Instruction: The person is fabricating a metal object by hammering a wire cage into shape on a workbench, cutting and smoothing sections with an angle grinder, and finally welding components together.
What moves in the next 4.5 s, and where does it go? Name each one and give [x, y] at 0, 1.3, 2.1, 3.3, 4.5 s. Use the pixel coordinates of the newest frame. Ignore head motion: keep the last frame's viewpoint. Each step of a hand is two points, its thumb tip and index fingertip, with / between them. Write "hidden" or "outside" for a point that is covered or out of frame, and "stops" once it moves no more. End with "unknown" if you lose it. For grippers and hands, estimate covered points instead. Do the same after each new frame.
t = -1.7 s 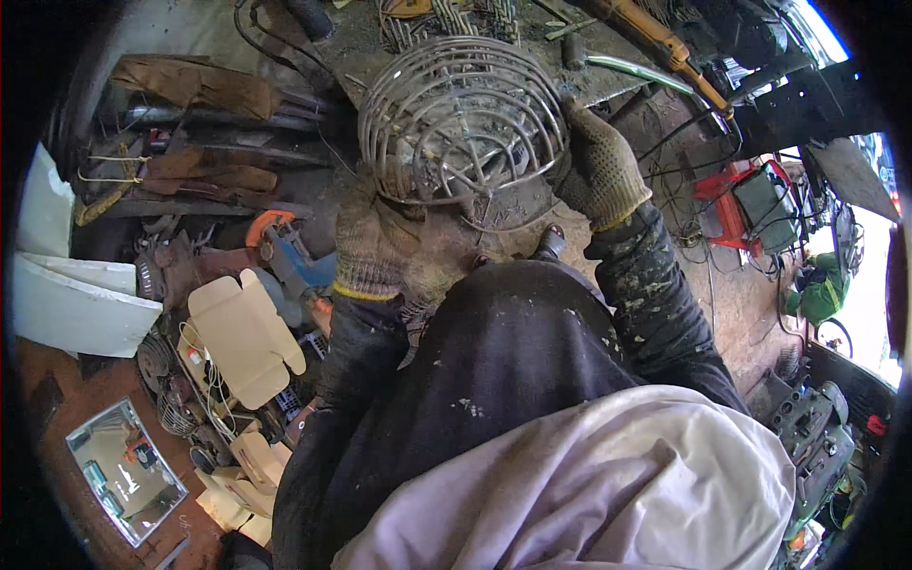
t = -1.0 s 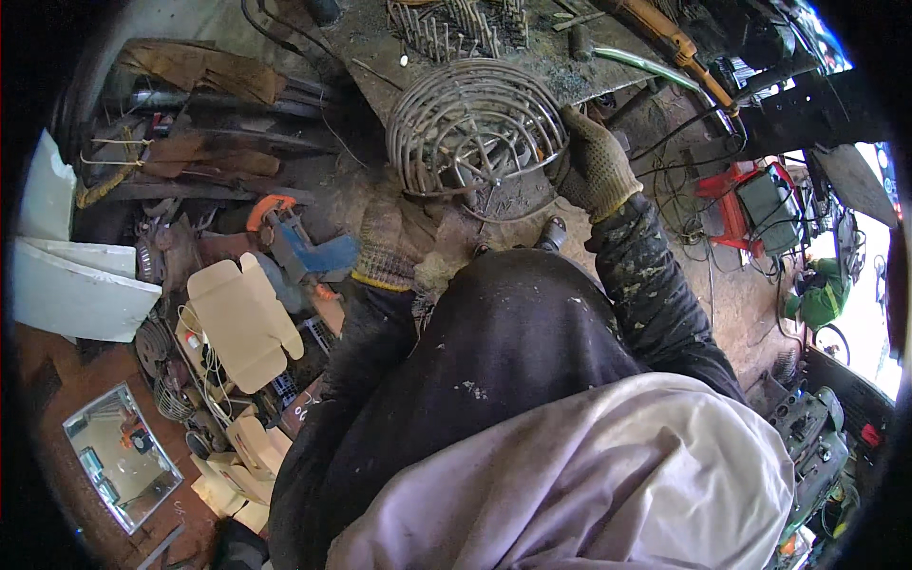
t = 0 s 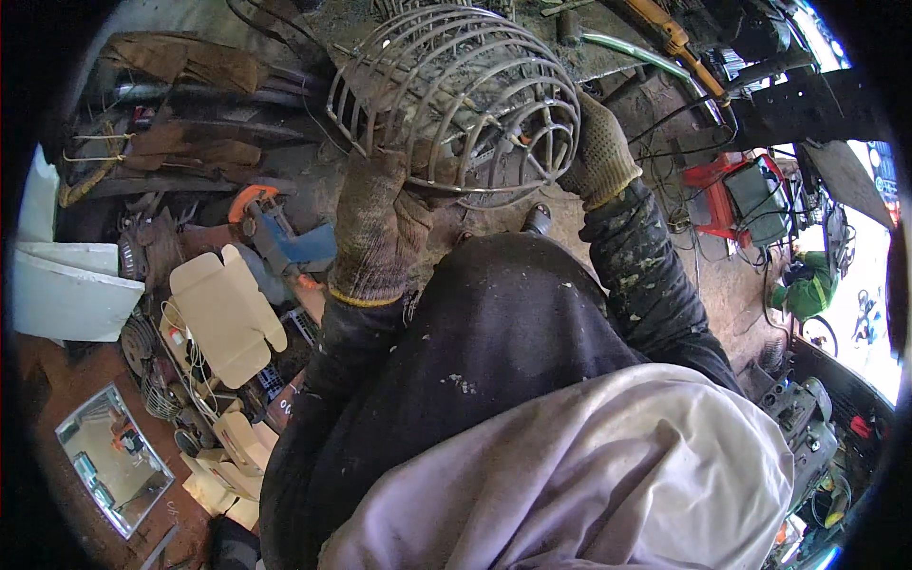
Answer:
domed wire cage: [456, 100] [479, 70] [493, 34] [491, 42] [491, 42]
left hand: [383, 155]/[394, 115] [341, 108]/[378, 88] [378, 32]/[383, 36] [407, 79]/[388, 70] [419, 78]/[404, 72]
right hand: [554, 103]/[531, 87] [605, 70]/[560, 64] [571, 16]/[562, 22] [589, 55]/[592, 45] [582, 57]/[580, 44]

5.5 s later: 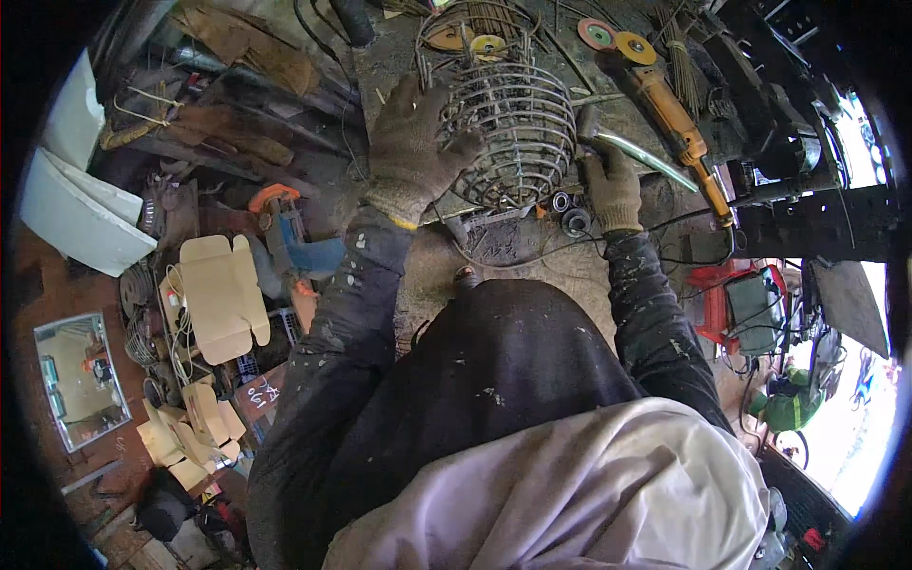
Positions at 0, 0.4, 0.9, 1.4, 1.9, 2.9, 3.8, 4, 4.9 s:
domed wire cage: [504, 135] [505, 135] [505, 133] [506, 132] [506, 131] [509, 134] [516, 130] [527, 134] [484, 118]
left hand: [476, 139]/[446, 93] [492, 160]/[458, 107] [496, 176]/[465, 122] [506, 193]/[481, 139] [514, 212]/[491, 159] [482, 173]/[464, 131] [495, 69]/[470, 71] [490, 89]/[491, 42] [429, 54]/[421, 48]
right hand: [592, 156]/[596, 143] [590, 154]/[596, 145] [591, 156]/[596, 144] [592, 156]/[596, 143] [590, 156]/[596, 142] [591, 155]/[597, 143] [582, 155]/[589, 145] [581, 155]/[588, 142] [548, 125]/[547, 134]

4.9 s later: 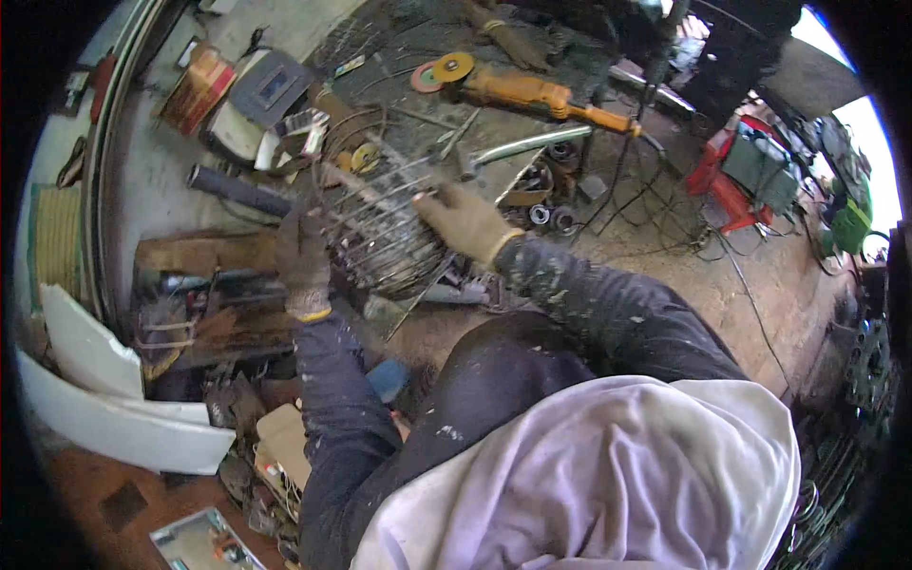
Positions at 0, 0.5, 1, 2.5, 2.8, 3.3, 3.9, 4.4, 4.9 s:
welding electrode holder with rod: [664, 48] [664, 48] [673, 27] [714, 178] [694, 216] [612, 240] [545, 254] [531, 246] [526, 244]
left hand: [312, 217]/[309, 213] [339, 206]/[326, 199] [356, 205]/[344, 201] [352, 211]/[339, 214] [361, 209]/[346, 205] [319, 221]/[309, 232] [335, 212]/[324, 222] stops
right hand: [418, 202]/[436, 200] [458, 158]/[475, 152] [614, 37]/[657, 52] [693, 205]/[711, 178] [660, 247]/[689, 217] [600, 267]/[604, 230] [539, 281]/[554, 245] [528, 278]/[541, 241] [526, 276]/[535, 237]

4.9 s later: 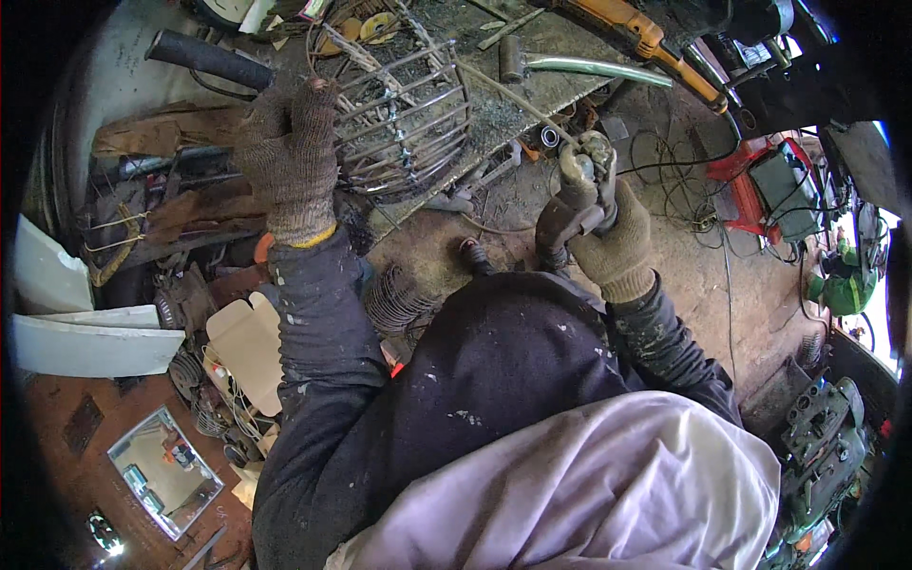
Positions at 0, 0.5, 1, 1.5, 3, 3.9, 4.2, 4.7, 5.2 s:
left hand: [320, 79]/[310, 92] [327, 79]/[309, 92] [331, 76]/[315, 95] [331, 86]/[308, 91] [341, 77]/[318, 86] [339, 85]/[323, 81] [327, 79]/[316, 77] [339, 71]/[322, 74] [331, 68]/[310, 81]
right hand: [560, 221]/[582, 177] [563, 218]/[584, 182] [566, 216]/[594, 184] [604, 205]/[583, 187] unknown

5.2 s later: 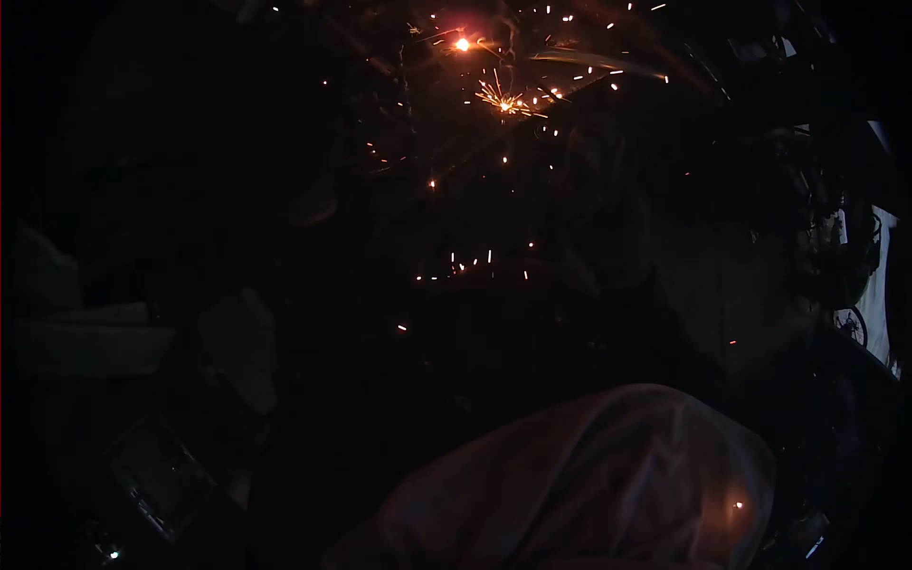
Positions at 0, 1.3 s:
left hand: [351, 68]/[326, 80] [336, 60]/[324, 42]

